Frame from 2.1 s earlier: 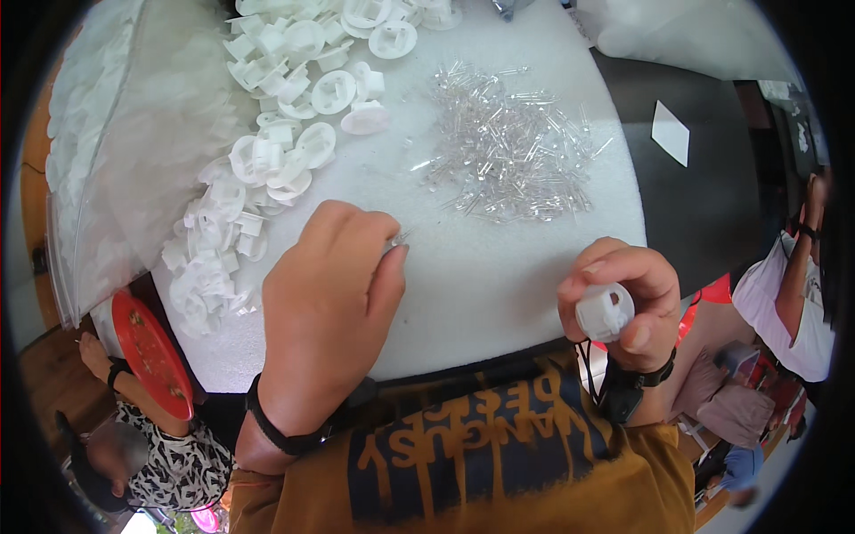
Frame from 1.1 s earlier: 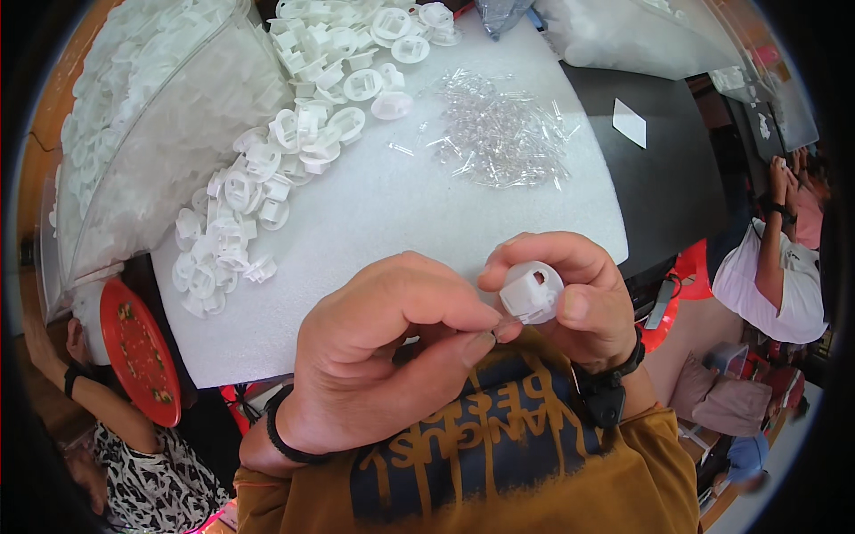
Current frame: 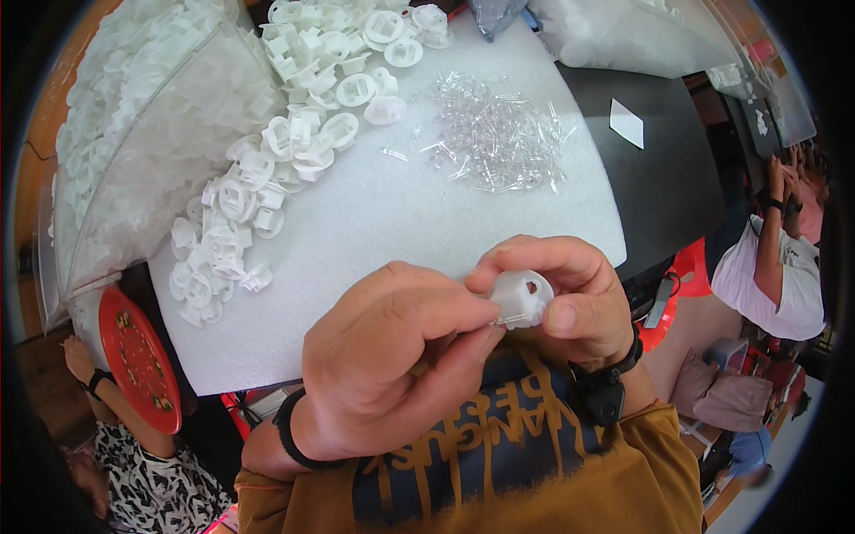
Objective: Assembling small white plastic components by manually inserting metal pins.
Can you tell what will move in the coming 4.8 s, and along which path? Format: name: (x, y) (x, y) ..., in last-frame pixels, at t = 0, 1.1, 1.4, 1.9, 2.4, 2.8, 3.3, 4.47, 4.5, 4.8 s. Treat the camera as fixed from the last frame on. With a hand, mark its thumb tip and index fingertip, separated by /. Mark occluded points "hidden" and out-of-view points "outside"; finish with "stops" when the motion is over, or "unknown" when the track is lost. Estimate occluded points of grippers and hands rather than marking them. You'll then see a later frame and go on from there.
white plastic housing: (520, 299) (518, 298) (515, 302) (533, 301) (664, 95) hidden hidden hidden hidden hidden
clear LED with metal pins: (505, 320) (494, 316) (493, 319) (481, 308) hidden hidden hidden hidden hidden hidden
white plastic housing: (256, 278) (256, 278) (256, 278) (256, 278) (256, 278) (256, 278) (256, 278) (565, 248) (566, 246) (566, 230)
left hand: (466, 329)/(486, 308) (464, 321)/(483, 307) (471, 317)/(486, 309) (452, 311)/(458, 298) (388, 314)/(393, 294) (428, 335)/(430, 316) (446, 374)/(457, 347) (380, 174)/(386, 150) (381, 172)/(387, 149) (372, 171)/(375, 161)
right hand: (556, 319)/(492, 247) (521, 346)/(513, 267) (521, 345)/(512, 273) (518, 340)/(533, 269) (671, 131)/(670, 69) (522, 204)/(510, 100) (285, 291)/(272, 262) (586, 265)/(534, 207) (587, 264)/(534, 206) (590, 242)/(528, 198)

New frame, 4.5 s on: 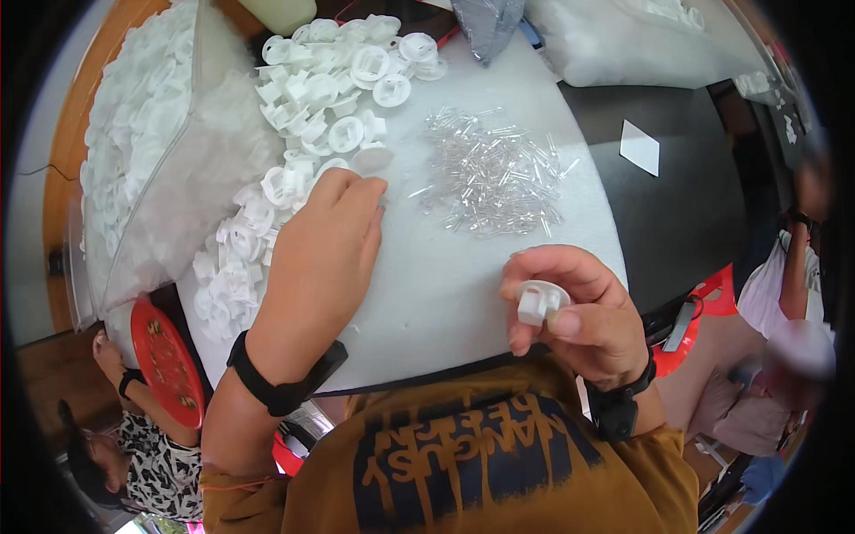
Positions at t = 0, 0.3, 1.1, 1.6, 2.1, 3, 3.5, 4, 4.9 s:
white plastic housing: (540, 303) (535, 291) (480, 334) (477, 363) (484, 348) (471, 330) (473, 322) (468, 323) (455, 330)
clear LED with metal pins: hidden (387, 202) (403, 365) (412, 427) (448, 398) (448, 365) (442, 358) (439, 355) (428, 347)
left hand: (374, 215)/(379, 192) (368, 212)/(371, 202) (389, 367)/(390, 328) (412, 404)/(414, 363) (452, 374)/(456, 359) (445, 366)/(445, 348) (439, 356)/(440, 340) (428, 355)/(431, 339) (417, 343)/(417, 332)
right hand: (562, 321)/(516, 255) (561, 303)/(505, 251) (524, 336)/(463, 278) (520, 375)/(466, 306) (512, 370)/(490, 306) (499, 362)/(484, 310) (489, 352)/(470, 315) (484, 354)/(466, 313) (481, 354)/(449, 323)

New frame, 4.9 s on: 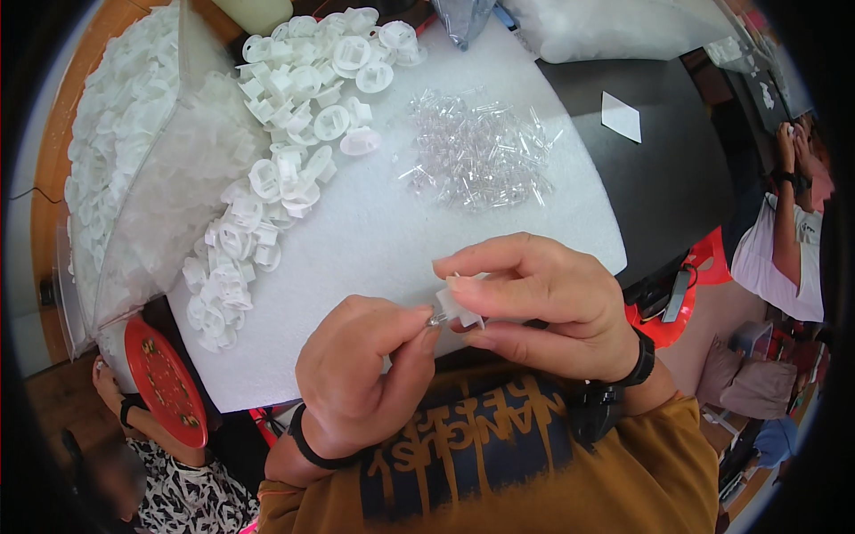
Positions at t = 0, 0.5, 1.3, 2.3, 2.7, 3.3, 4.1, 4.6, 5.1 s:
white plastic housing: hidden hidden hidden (323, 222) (344, 250) (528, 279) (560, 346) (559, 352) (553, 343)
white plastic housing: hidden hidden hidden (328, 252) (330, 271) stops
left hand: (421, 325)/(422, 310) (428, 319)/(430, 304) (403, 334)/(402, 316) (399, 346)/(400, 330) (391, 347)/(390, 328) (364, 336)/(345, 280) (507, 215)/(528, 191) (495, 196)/(518, 166) (510, 209)/(528, 196)
right hand: (489, 329)/(454, 295) (484, 329)/(451, 289) (453, 208)/(422, 91) (361, 236)/(350, 225) (371, 265)/(369, 252) (544, 297)/(523, 248) (573, 354)/(542, 332) (577, 362)/(534, 337) (567, 354)/(537, 328)

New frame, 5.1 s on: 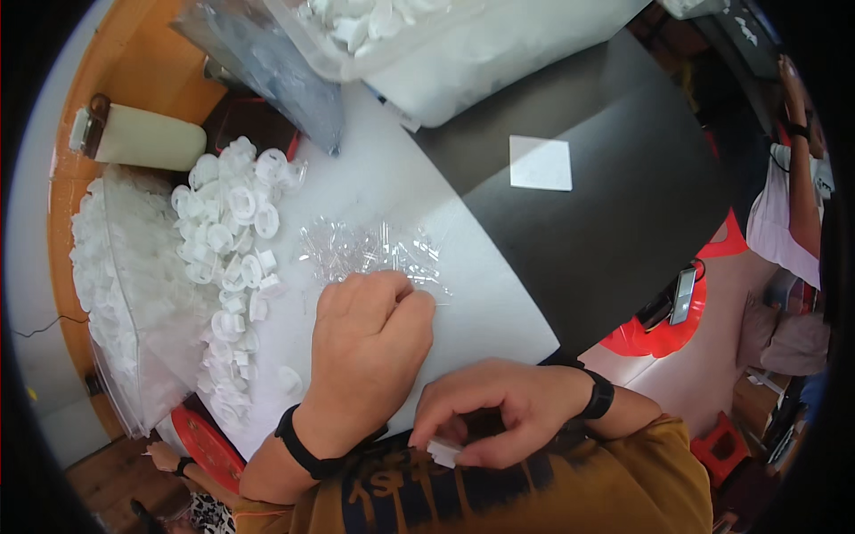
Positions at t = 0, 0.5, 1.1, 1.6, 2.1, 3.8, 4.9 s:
white plastic housing: (445, 451) (427, 381) (340, 499) (352, 489) (331, 487) (326, 467) (332, 453)
clear LED with metal pins: hidden (335, 407) (324, 498) (336, 491) (332, 487) (324, 479) (326, 457)
left hand: (415, 318)/(423, 309) (336, 419)/(319, 410) (323, 496)/(300, 499) (323, 485)/(316, 490) (328, 482)/(309, 483) (316, 472)/(304, 480) (324, 452)/(304, 456)
right hand: (464, 457)/(425, 442) (450, 404)/(407, 346) (370, 524)/(319, 468) (377, 511)/(331, 455) (361, 504)/(319, 464) (358, 486)/(316, 470) (363, 465)/(317, 461)

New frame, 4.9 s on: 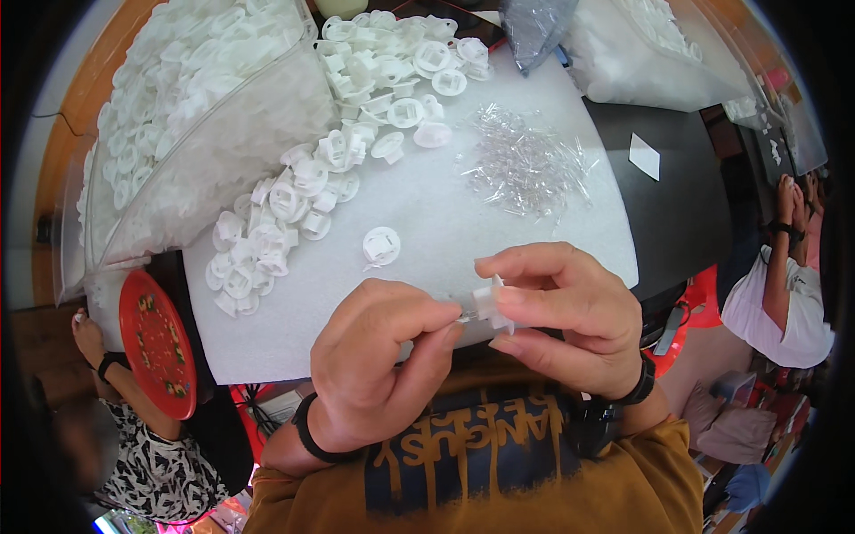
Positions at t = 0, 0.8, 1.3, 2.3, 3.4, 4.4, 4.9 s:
white plastic housing: (493, 304) (542, 286) (490, 308) hidden hidden hidden hidden
clear LED with metal pins: (466, 318) (512, 289) (464, 310) hidden hidden hidden hidden
white plastic housing: (433, 135) (433, 135) (433, 135) (433, 135) (425, 139) (541, 354) (550, 360)
left hand: (444, 322)/(448, 306) (498, 303)/(494, 285) (457, 319)/(452, 314) (408, 334)/(413, 324) (382, 337)/(379, 326) (505, 303)/(516, 274) (538, 232)/(540, 226)
right hand: (507, 337)/(494, 301) (551, 313)/(544, 269) (503, 333)/(486, 297) (652, 149)/(688, 41) (444, 146)/(432, 120) (553, 384)/(544, 370) (567, 377)/(557, 364)

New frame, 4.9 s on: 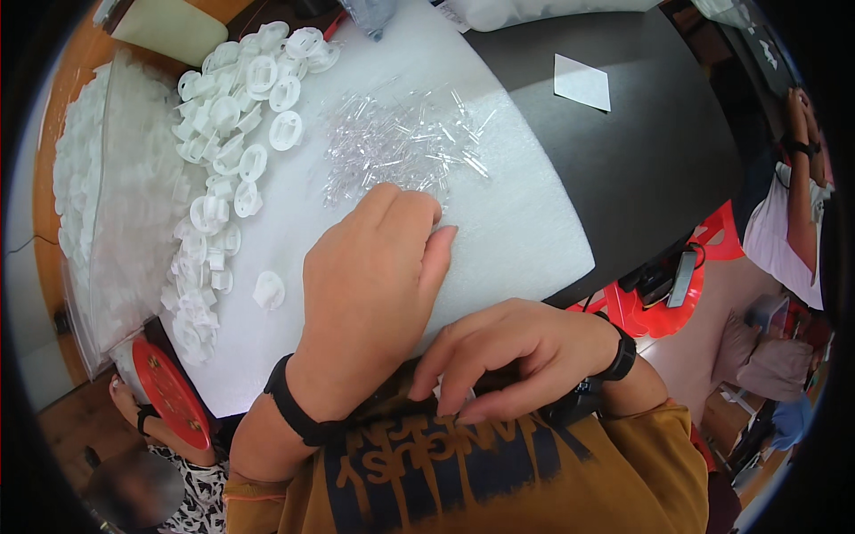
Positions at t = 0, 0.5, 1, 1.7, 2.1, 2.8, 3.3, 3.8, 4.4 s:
white plastic housing: (452, 395) (468, 353) (453, 346) (371, 414) (345, 417) (331, 402) (333, 397) (332, 393) (348, 364)
clear LED with metal pins: hidden (360, 312) (365, 310) (319, 410) (317, 422) (312, 416) (318, 407) (332, 407) (337, 389)
left hand: (429, 232)/(427, 226) (357, 325)/(351, 319) (357, 323)/(349, 303) (305, 414)/(286, 394) (313, 423)/(289, 416) (316, 422)/(288, 410) (333, 415)/(294, 407) (341, 406)/(300, 408) (345, 394)/(311, 396)
right hand: (474, 415)/(454, 404) (491, 374)/(449, 355) (490, 364)/(459, 312) (424, 418)/(366, 376) (387, 416)/(333, 366) (379, 419)/(341, 368) (375, 419)/(335, 369) (374, 417)/(340, 385) (392, 388)/(352, 379)

